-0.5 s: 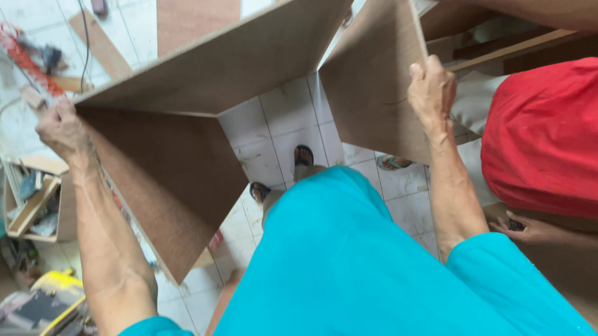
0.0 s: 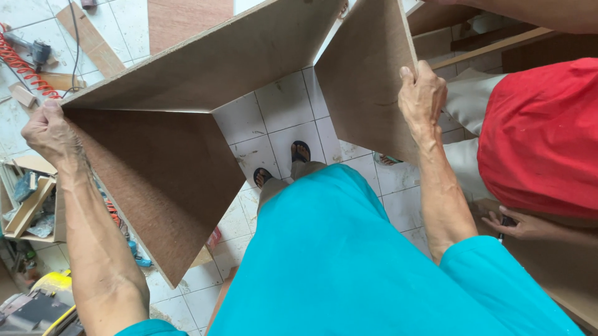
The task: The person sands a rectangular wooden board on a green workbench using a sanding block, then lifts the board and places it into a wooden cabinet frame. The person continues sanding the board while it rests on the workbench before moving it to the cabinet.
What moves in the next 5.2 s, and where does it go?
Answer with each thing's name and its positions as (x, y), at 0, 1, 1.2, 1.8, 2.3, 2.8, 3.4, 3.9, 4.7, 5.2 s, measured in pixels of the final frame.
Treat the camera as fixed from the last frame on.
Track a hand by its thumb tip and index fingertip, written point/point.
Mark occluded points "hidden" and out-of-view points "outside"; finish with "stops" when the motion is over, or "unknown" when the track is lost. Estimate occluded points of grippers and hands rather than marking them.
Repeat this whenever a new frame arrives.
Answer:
brown plywood side panel: (366, 79) (359, 77) (361, 79) (363, 85) (365, 81) (365, 82) (357, 89) (361, 88) stops
left hand: (48, 100)/(54, 130) (47, 100)/(53, 130) (48, 101)/(57, 128) (48, 101)/(57, 129) (48, 99)/(58, 129) (48, 100)/(57, 129) (46, 101)/(57, 129) (49, 100)/(66, 121) (49, 101)/(60, 129) (48, 104)/(60, 128)
right hand: (406, 70)/(416, 85) (387, 48)/(396, 59) (387, 48)/(395, 56) (396, 81)/(404, 71) (394, 82)/(401, 72) (393, 82)/(399, 73) (397, 85)/(402, 79) stops

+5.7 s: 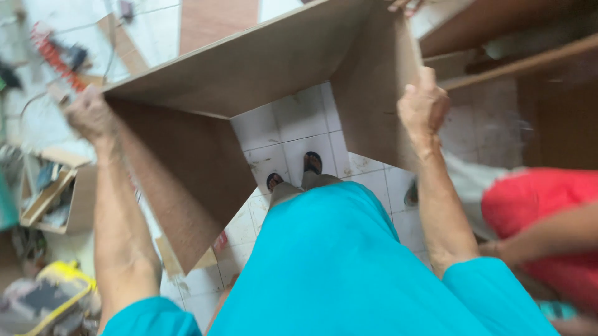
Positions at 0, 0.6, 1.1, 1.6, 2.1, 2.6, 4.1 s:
left hand: (86, 90)/(96, 108) (67, 89)/(101, 85) (104, 100)/(102, 107) (101, 94)/(109, 94) (107, 105)/(108, 94) (105, 105)/(105, 94) (100, 90)/(103, 108)

